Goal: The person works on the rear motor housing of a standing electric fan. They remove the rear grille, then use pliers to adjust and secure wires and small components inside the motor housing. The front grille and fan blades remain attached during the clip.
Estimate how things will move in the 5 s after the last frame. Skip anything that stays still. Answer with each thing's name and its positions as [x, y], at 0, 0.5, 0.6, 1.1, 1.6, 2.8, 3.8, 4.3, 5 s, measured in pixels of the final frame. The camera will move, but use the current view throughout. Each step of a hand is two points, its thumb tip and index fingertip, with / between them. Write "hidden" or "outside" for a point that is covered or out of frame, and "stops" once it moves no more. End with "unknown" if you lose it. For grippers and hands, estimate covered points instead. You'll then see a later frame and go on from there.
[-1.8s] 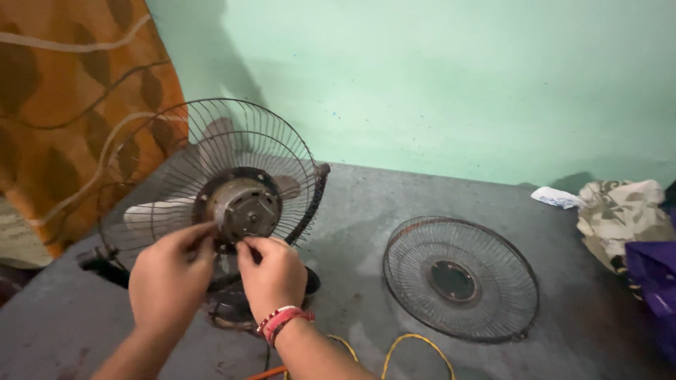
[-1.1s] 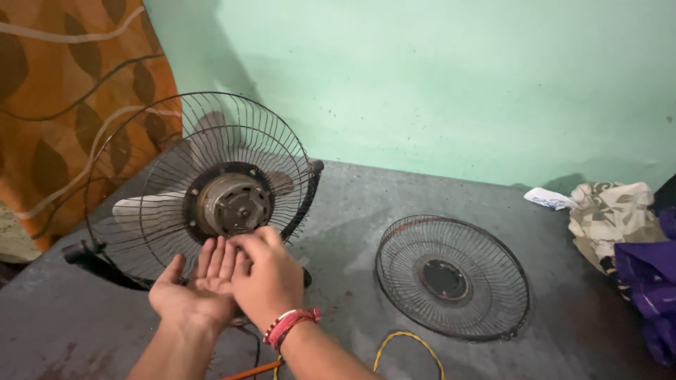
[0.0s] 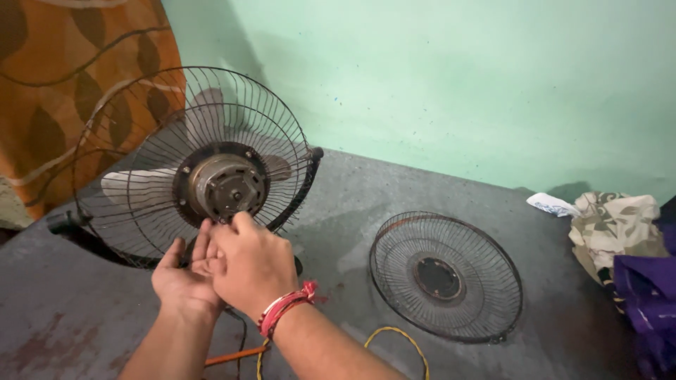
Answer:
left hand: [177, 244]/[209, 223] [176, 243]/[208, 223] [176, 242]/[209, 223] [179, 242]/[209, 225] [184, 245]/[209, 226] [190, 244]/[210, 229] [189, 242]/[209, 228] [193, 244]/[212, 229] [198, 257]/[201, 266]
right hand: [207, 261]/[215, 237] [215, 261]/[224, 213] [215, 262]/[216, 221] [220, 263]/[220, 224] [212, 264]/[214, 241] [218, 261]/[221, 243] [219, 265]/[219, 251] [223, 246]/[221, 238] [212, 272]/[223, 271]

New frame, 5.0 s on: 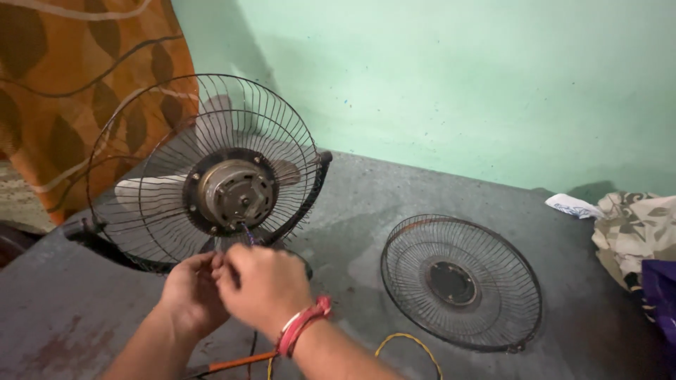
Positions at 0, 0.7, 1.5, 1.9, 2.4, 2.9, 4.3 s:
black table fan: [220, 198] [220, 198] [220, 198] [220, 198] [220, 198] [220, 198] [220, 182]
bent metal bracket: [261, 196] [261, 196] [261, 196] [261, 196] [261, 196] hidden [206, 220]
left hand: [207, 253]/[210, 262] [126, 269]/[116, 285] [77, 351]/[81, 312] [73, 374]/[73, 327] [36, 361]/[25, 323] [104, 145]/[84, 119] [159, 166]/[173, 153]
right hand: [221, 268]/[231, 267] [181, 293]/[189, 301] outside [77, 377]/[86, 368] outside/[85, 371] [176, 250]/[170, 245] [191, 224]/[191, 217]

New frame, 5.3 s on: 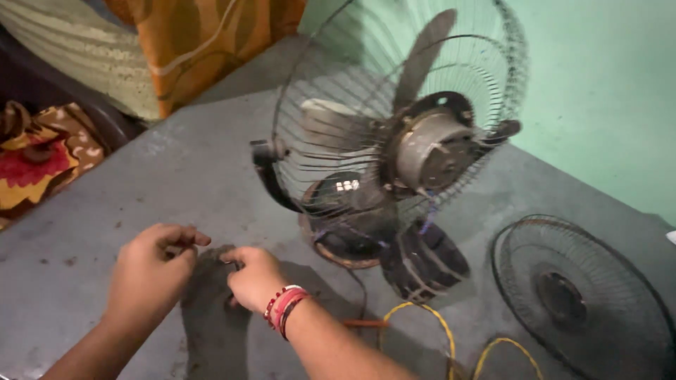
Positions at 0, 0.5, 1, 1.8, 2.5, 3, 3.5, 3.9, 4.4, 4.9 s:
black table fan: [407, 148] [407, 148] [407, 148] [407, 148] [420, 120] [417, 134] [410, 130] [403, 132] [397, 137] [396, 140]
bent metal bracket: [232, 266] [208, 248] hidden hidden hidden hidden hidden hidden hidden hidden
left hand: [187, 251]/[196, 239] [189, 249]/[195, 238] [233, 278]/[236, 266] [415, 41]/[432, 27] [425, 107]/outside [420, 116]/outside [415, 114]/outside [413, 115]/outside [419, 117]/outside [424, 115]/outside
right hand: [236, 280]/[222, 260] [214, 276]/[219, 256] [296, 355]/[302, 311] [474, 107]/[478, 105] [406, 154]/[457, 123] [422, 156]/[460, 133] [460, 144]/[456, 135] [456, 135]/[451, 149] [442, 141]/[442, 158] [447, 137]/[440, 164]

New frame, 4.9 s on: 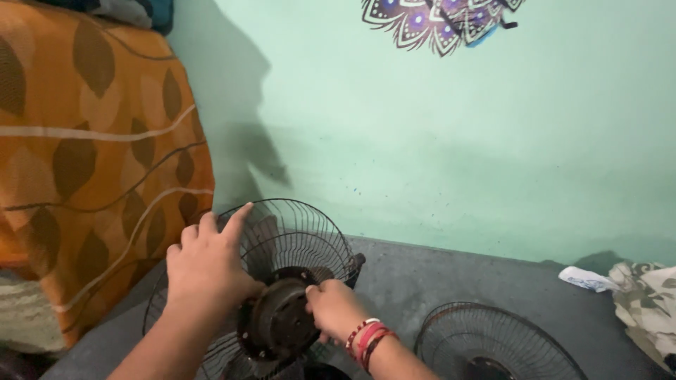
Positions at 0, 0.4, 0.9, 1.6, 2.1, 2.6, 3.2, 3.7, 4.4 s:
black table fan: [270, 306] [269, 305] [268, 307] [268, 325] [264, 317] [264, 317] [264, 317] [264, 317] [265, 308]
orange-handled pliers: hidden hidden hidden hidden outside outside outside outside [391, 322]
left hand: [258, 296]/[246, 203] [261, 297]/[235, 209] [264, 301]/[234, 212] [266, 311]/[269, 234] outside outside outside outside [298, 307]/[289, 286]
right hand: [310, 290]/[315, 314] [317, 292]/[321, 294] [314, 283]/[315, 302] [280, 375]/[290, 374] outside outside outside outside [409, 332]/[388, 321]

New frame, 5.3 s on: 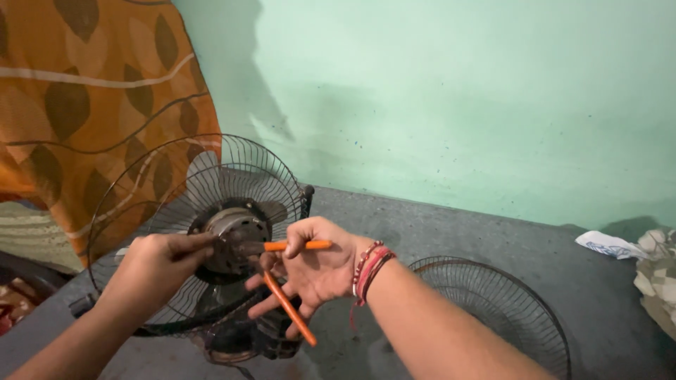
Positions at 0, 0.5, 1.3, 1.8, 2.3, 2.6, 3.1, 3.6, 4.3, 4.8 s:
orange-handled pliers: [275, 266] [263, 267] [248, 253] [253, 249] [247, 264] [268, 245] [287, 249] [279, 241] [281, 239] [276, 237]
left hand: [206, 253]/[208, 239] [209, 248]/[210, 235] [202, 257]/[215, 236] [205, 261]/[215, 232] [205, 260]/[211, 237] [208, 243]/[207, 233] [235, 228]/[242, 221] stops
right hand: [291, 252]/[272, 266] [267, 252]/[261, 268] [264, 227]/[259, 252] [255, 234]/[267, 246] [252, 275]/[261, 273] [253, 255]/[267, 259] [318, 227]/[309, 241] [312, 215]/[310, 235] [311, 215]/[312, 234] [306, 217]/[306, 234]

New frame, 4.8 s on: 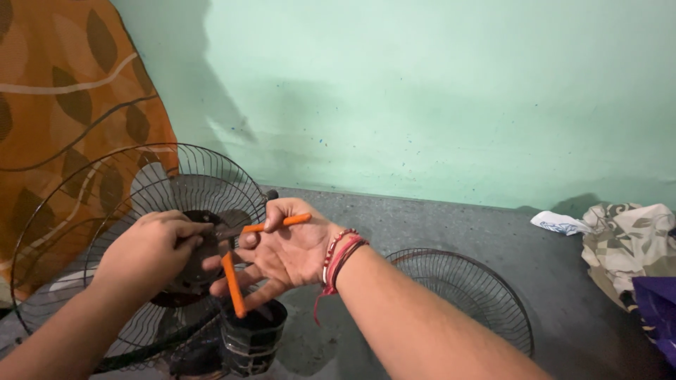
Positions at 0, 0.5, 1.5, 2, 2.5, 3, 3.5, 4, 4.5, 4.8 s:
orange-handled pliers: [241, 247] [253, 242] [243, 255] [244, 244] [246, 243] [253, 242] [248, 241] [254, 246] [248, 250] [293, 258]
left hand: [196, 240]/[206, 227] [205, 238]/[206, 231] [204, 237]/[206, 232] [204, 236]/[207, 230] [193, 236]/[199, 209] [193, 236]/[202, 216] [201, 240]/[203, 227] [204, 239]/[200, 229] [189, 243]/[195, 216] [154, 287]/[145, 270]
right hand: [272, 223]/[272, 241] [276, 218]/[272, 238] [261, 228]/[259, 250] [265, 220]/[265, 240] [264, 217]/[269, 234] [255, 237]/[261, 239] [257, 219]/[264, 233] [246, 241]/[252, 247] [254, 271]/[259, 266] [280, 264]/[280, 274]

